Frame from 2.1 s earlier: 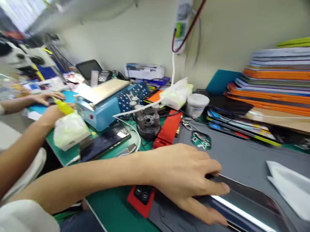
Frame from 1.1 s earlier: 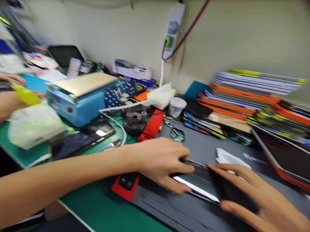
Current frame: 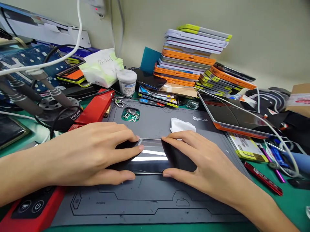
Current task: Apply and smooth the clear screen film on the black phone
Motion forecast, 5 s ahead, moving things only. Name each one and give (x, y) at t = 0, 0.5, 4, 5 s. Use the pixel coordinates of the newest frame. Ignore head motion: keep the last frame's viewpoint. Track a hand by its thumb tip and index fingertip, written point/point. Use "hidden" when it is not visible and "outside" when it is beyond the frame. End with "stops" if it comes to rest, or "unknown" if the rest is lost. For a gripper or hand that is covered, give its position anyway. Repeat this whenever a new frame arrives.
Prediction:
left hand: (131, 169)/(144, 149) (132, 172)/(143, 151) (139, 178)/(137, 142) (135, 177)/(142, 141)

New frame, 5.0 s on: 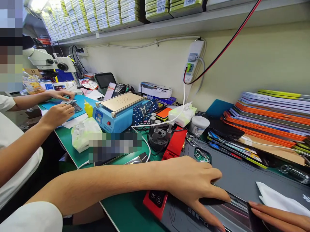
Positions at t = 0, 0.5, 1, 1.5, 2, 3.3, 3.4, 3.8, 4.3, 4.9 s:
white wiping cloth: (280, 201) (280, 201) (280, 201) (298, 221) (295, 221) outside outside outside outside outside
left hand: outside/(227, 198) outside/(227, 200) outside/(224, 204) outside/(226, 206) outside/(228, 207) (218, 230)/(225, 208) (217, 230)/(226, 207) (217, 231)/(225, 207) outside/(225, 205) outside/(226, 205)

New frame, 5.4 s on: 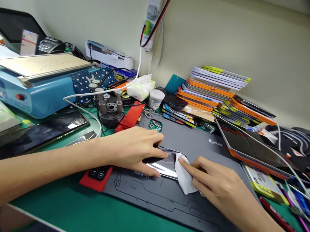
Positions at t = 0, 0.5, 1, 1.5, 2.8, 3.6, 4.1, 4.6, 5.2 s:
white wiping cloth: (186, 174) (187, 193) (185, 186) (182, 179) (182, 156) stops
left hand: (158, 176)/(165, 156) (157, 178)/(165, 156) (157, 179)/(165, 155) (158, 147)/(166, 144) (162, 149)/(161, 149) (144, 167)/(159, 156) (145, 166)/(159, 155) (146, 167)/(161, 156) (141, 160)/(160, 156)
right hand: (197, 173)/(180, 164) (200, 179)/(177, 170) unknown

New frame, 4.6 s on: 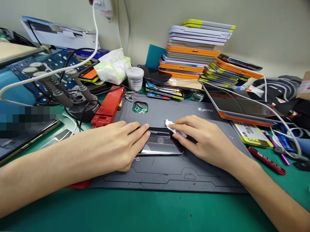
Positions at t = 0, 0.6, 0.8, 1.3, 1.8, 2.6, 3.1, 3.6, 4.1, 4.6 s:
white wiping cloth: (172, 128) (172, 128) (173, 127) (174, 128) (172, 127) (172, 127) (172, 127) (171, 127) (171, 127) (188, 123)
left hand: (133, 150)/(149, 135) (126, 145)/(149, 136) (123, 139)/(149, 135) (129, 145)/(145, 120) (128, 143)/(146, 116) (128, 141)/(142, 125) (132, 145)/(144, 127) (130, 145)/(144, 128) (130, 144)/(143, 126) (128, 144)/(142, 128)
right hand: (175, 134)/(169, 127) (175, 135)/(169, 128) (175, 135)/(169, 128) (175, 135)/(169, 128) (176, 134)/(169, 126) (175, 134)/(168, 127) (175, 134)/(168, 127) (175, 133)/(168, 126) (176, 133)/(168, 126) (190, 120)/(184, 120)

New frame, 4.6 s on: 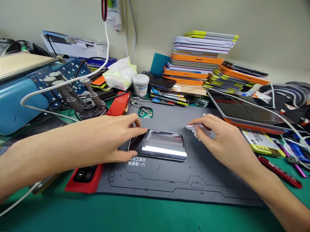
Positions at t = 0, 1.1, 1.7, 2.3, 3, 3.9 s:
right hand: (195, 126)/(189, 126) (179, 162)/(172, 133) (179, 162)/(172, 133) (179, 162)/(172, 134) (183, 147)/(172, 133) (198, 128)/(192, 128)

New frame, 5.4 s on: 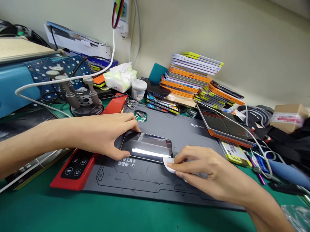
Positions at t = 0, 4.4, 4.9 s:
white wiping cloth: (170, 165) (146, 152) (149, 140)
right hand: (178, 169)/(170, 174) (146, 161)/(141, 137) (147, 153)/(143, 132)

